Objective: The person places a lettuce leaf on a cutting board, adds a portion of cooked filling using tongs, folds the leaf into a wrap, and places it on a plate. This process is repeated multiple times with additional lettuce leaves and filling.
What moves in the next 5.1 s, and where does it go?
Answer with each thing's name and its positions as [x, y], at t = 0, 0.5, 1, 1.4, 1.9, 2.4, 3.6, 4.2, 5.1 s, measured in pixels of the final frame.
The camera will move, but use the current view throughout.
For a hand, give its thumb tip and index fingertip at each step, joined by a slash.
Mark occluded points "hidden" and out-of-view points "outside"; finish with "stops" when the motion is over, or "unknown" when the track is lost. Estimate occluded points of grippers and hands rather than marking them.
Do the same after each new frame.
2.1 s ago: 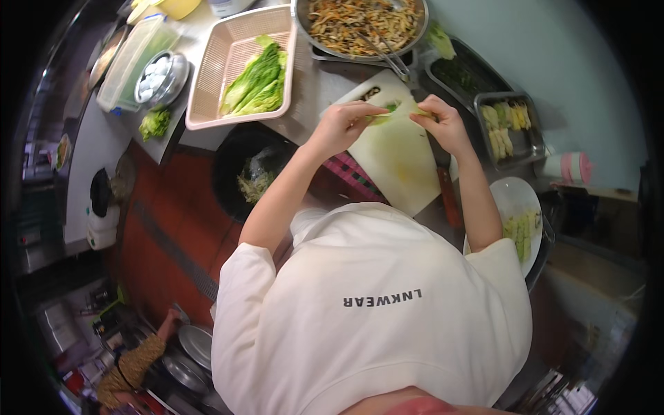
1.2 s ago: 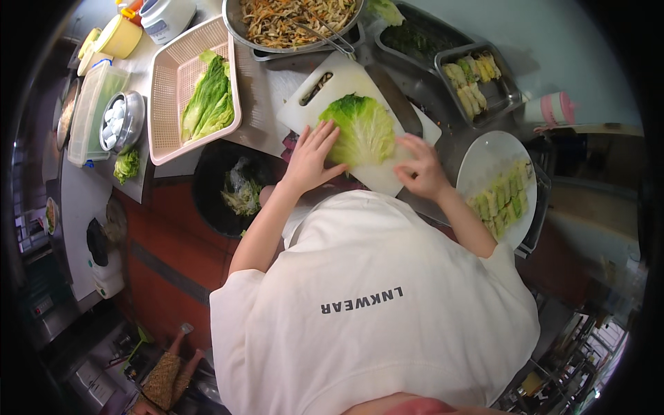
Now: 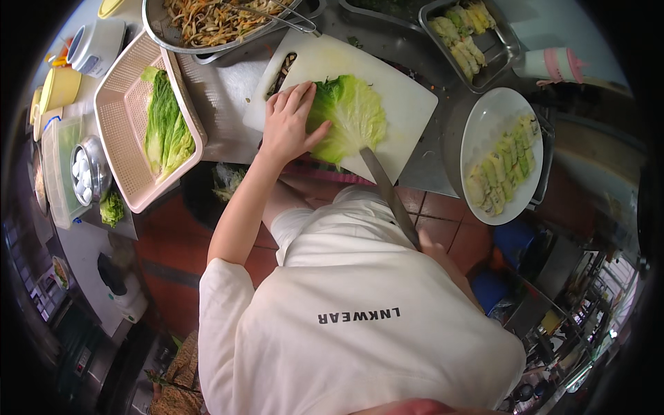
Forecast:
knife with wooden handle: [394, 203] [408, 81] stops
metal tongs: [285, 17] [285, 17] outside outside outside outside [376, 91] [374, 102] [382, 92]
portion of shredded cooked filling: hidden hidden hidden hidden hidden hidden [324, 102] [327, 121] [325, 119]
left hand: [326, 122]/[313, 84] [316, 94]/[305, 77] [308, 84]/[297, 76] [304, 85]/[300, 84] [301, 83]/[298, 83] [302, 84]/[299, 84] [306, 129]/[296, 113] [314, 128]/[309, 120] [323, 135]/[311, 115]
right hand: [412, 249]/[417, 240] [412, 117]/[420, 90] [303, 6]/outside outside outside outside [406, 99]/[394, 85] [411, 103]/[392, 84] [427, 90]/[413, 75]

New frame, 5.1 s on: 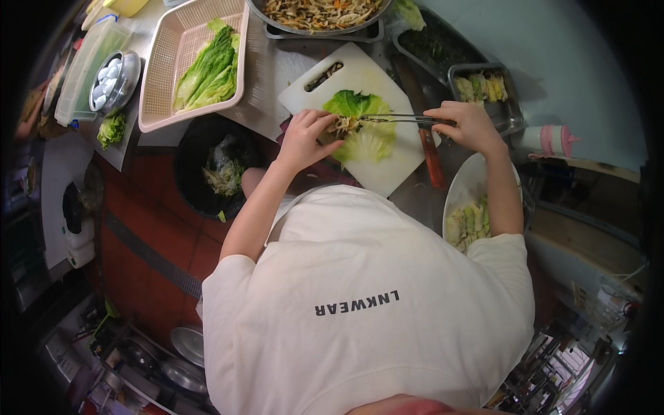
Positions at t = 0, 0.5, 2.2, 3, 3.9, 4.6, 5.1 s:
metal tongs: [399, 119] [396, 108] [417, 121] [423, 129] [373, 11] [379, 7] outside
portion of shredded cooked filling: [344, 126] [342, 127] [344, 127] [370, 125] [360, 124] stops
left hand: [337, 140]/[334, 118] [338, 139]/[333, 114] [328, 112]/[317, 95] [361, 129]/[363, 121] [343, 119]/[342, 104] [322, 122]/[319, 110] [312, 126]/[309, 115]
right hand: [436, 128]/[428, 114] [420, 119]/[411, 98] [444, 133]/[438, 122] [454, 146]/[448, 129] [391, 15]/[391, 2] [402, 6]/outside [406, 1]/outside

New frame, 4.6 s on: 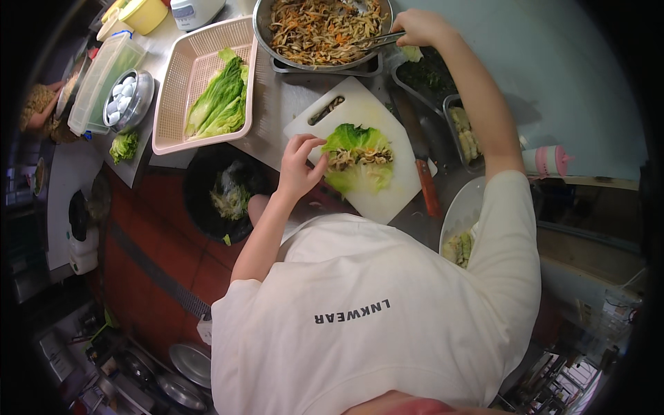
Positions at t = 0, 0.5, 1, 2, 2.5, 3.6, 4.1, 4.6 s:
metal tongs: [378, 40] [377, 34] [424, 82] [426, 115] [345, 41] [346, 58] stops
left hand: [324, 155]/[322, 143] [315, 158]/[312, 148] [321, 161]/[315, 148] [359, 158]/[360, 138] [316, 159]/[314, 149] [345, 178]/[340, 155] [336, 148]/[335, 140] [338, 153]/[338, 142]
right hand: [399, 39]/[396, 29] [403, 34]/[399, 25] [459, 96]/[455, 84] [452, 137]/[448, 115] [358, 53]/[356, 39] [352, 153]/[353, 148] [348, 166]/[343, 151] [348, 154]/[344, 139]

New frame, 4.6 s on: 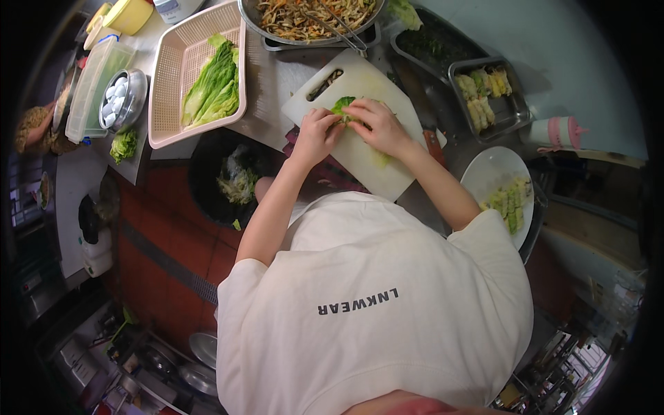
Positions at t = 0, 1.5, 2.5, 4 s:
green lettuce leaf: [359, 124] [365, 115] [367, 126] [376, 127]
left hand: [341, 128]/[340, 116] [339, 117]/[343, 110] [345, 120]/[348, 107] [349, 98]/[351, 90]
right hand: [352, 128]/[346, 113] [353, 131]/[349, 115] [354, 116]/[352, 103] [362, 99]/[353, 74]

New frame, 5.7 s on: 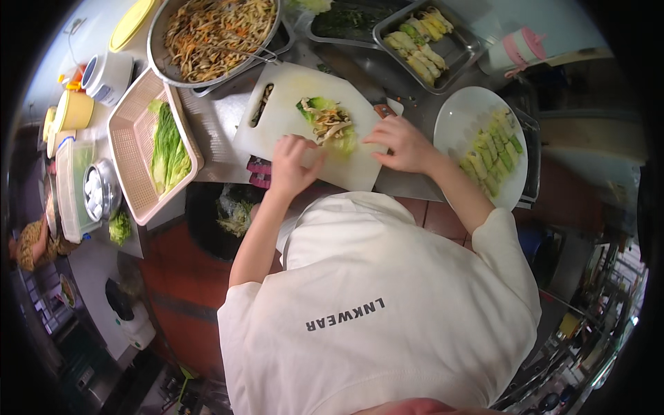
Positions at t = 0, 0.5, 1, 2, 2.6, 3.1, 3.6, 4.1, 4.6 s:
green lettuce leaf: [328, 124] [326, 126] [328, 126] [328, 127] [329, 125] [327, 122] [320, 117] [320, 113] [322, 119]
dark mushroom strip: hidden hidden hidden hidden [286, 124] [330, 121] hidden hidden hidden
left hand: [319, 152]/[311, 146] [322, 146]/[301, 114] [305, 136]/[306, 116] [272, 100]/[271, 89] [291, 128]/[291, 124] [323, 136]/[323, 122] [325, 133]/[321, 121] [327, 126]/[323, 113] [323, 126]/[320, 116]
right hand: [380, 147]/[375, 138] [333, 139]/[319, 118] [350, 126]/[335, 106] [358, 148]/[354, 140] [356, 152]/[355, 145] [355, 151]/[352, 144] [339, 117]/[339, 113] [339, 125]/[331, 114] [339, 134]/[330, 121]

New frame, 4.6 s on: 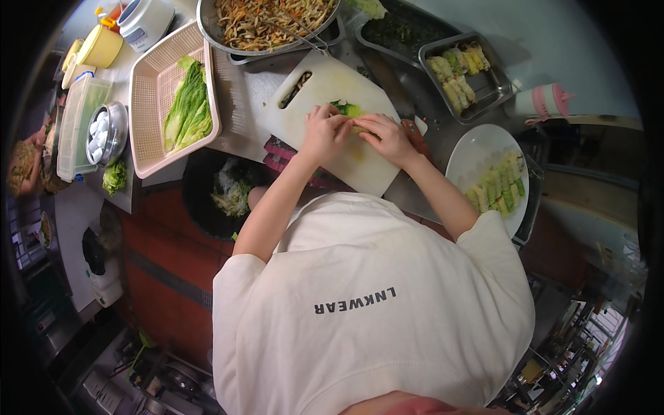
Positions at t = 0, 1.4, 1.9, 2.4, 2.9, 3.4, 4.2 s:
right hand: [361, 137]/[355, 123] [375, 119]/[366, 100] [366, 115]/[363, 107] [361, 115]/[356, 112] [360, 111]/[356, 108] [358, 130]/[354, 111] [355, 126]/[351, 115]

